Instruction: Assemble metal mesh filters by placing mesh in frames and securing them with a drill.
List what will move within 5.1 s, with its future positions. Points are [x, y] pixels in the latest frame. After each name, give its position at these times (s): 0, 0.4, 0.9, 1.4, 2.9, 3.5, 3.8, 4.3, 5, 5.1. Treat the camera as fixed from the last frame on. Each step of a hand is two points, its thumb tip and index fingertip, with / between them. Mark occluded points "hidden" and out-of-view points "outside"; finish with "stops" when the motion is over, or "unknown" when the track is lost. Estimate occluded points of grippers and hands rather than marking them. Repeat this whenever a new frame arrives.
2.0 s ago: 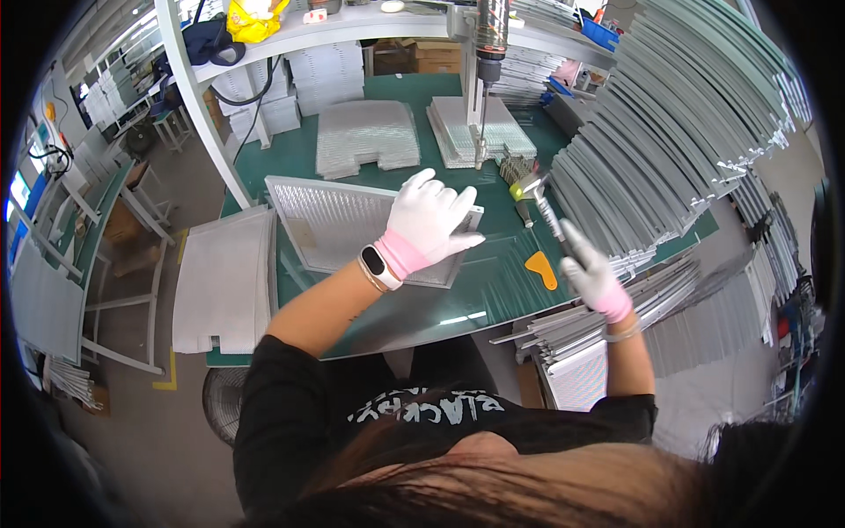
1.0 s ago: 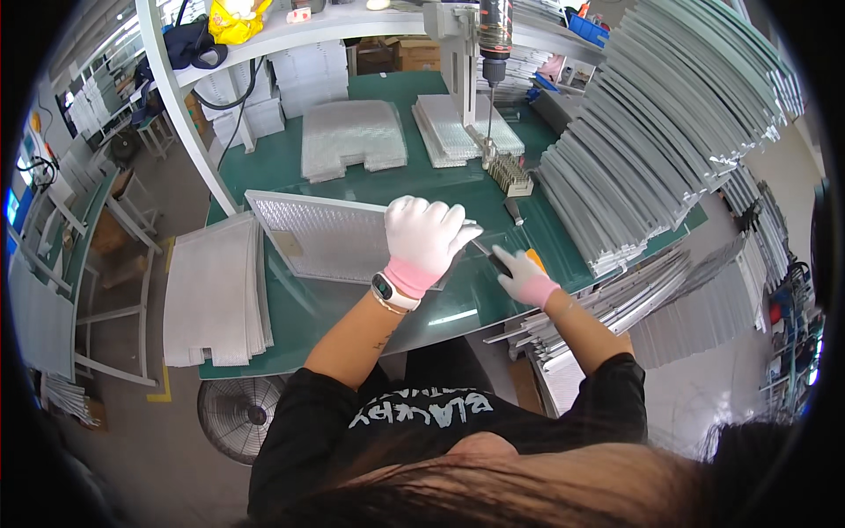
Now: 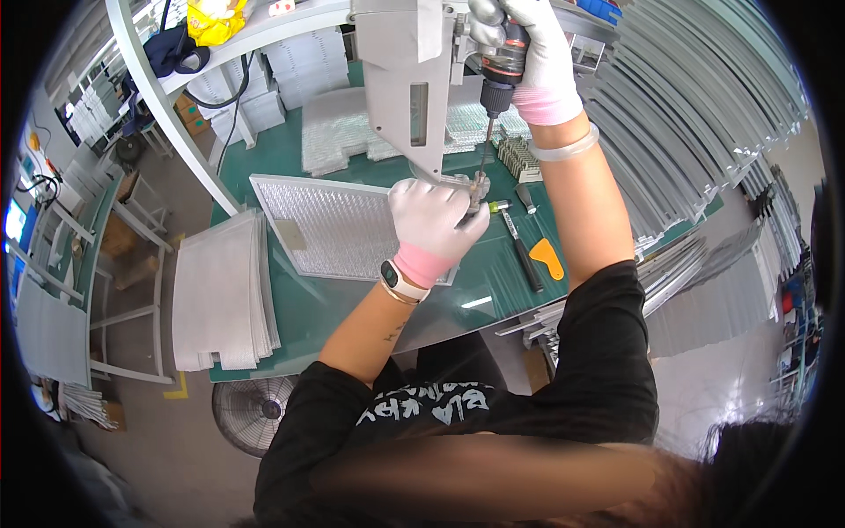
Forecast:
framed metal mesh filter: [354, 231] [349, 231] [352, 234] [360, 288] [442, 372] [449, 382] [440, 370] [385, 298] [405, 281] [381, 275]
orange and black drill with gray screw feeder: [469, 73] [435, 110] [436, 118] [463, 110] [429, 251] [465, 262] [450, 214] outside [398, 38] [398, 38]
left hand: [475, 204]/[457, 213] [477, 217]/[470, 208] [481, 223]/[468, 215] [423, 352]/[404, 352] [436, 357]/[423, 345] [455, 375]/[444, 339] [438, 355]/[424, 344] [388, 218]/[371, 211] [392, 180]/[368, 177] [364, 178]/[343, 178]
right hand: [509, 3]/[494, 2] [479, 48]/[409, 14] [488, 67]/[406, 37] [520, 8]/[488, 2] [465, 246]/[414, 155] [495, 297]/[422, 231] [499, 185]/[445, 128] [529, 42]/outside [468, 309]/[448, 250] [455, 363]/[427, 319]

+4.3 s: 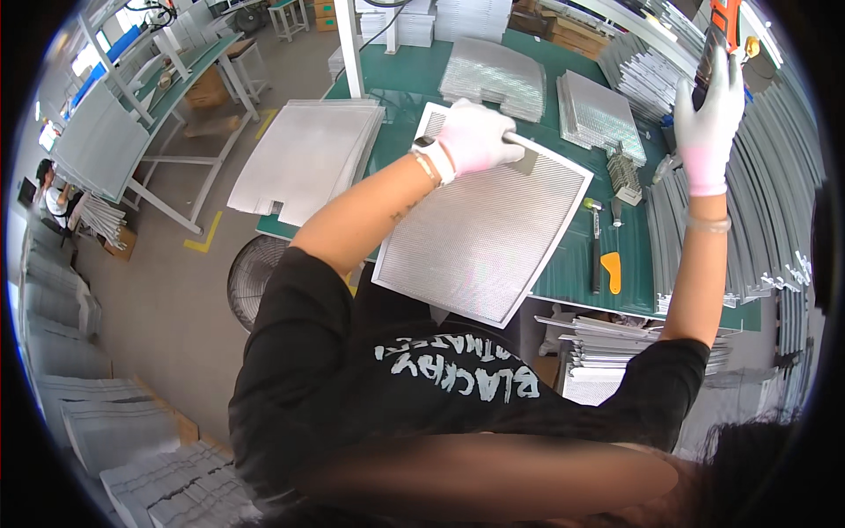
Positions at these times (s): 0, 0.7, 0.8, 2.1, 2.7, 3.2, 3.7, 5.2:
framed metal mesh filter: [478, 222] [497, 220] [475, 206] [504, 156] [495, 142] [488, 142] [484, 140] [522, 271]
hammer with yellow-green tip and black grip: [595, 243] [595, 243] [595, 243] [623, 234] [611, 235] [635, 215] [593, 243] [601, 239]
orange and black drill with gray screw feeder: [717, 46] [666, 58] stops
left hand: [516, 154]/[501, 143] [529, 129]/[507, 117] [504, 117]/[481, 109] [580, 165]/[572, 158] [576, 176]/[571, 160] [584, 183]/[572, 172] [573, 205]/[559, 195] [467, 174]/[473, 195]
right hand: [686, 76]/[715, 48] [549, 263]/[560, 201] [509, 310]/[511, 254] [613, 238]/[630, 224] [592, 247]/[621, 224] [641, 256]/[652, 213] [593, 272]/[598, 248] [586, 308]/[606, 288]

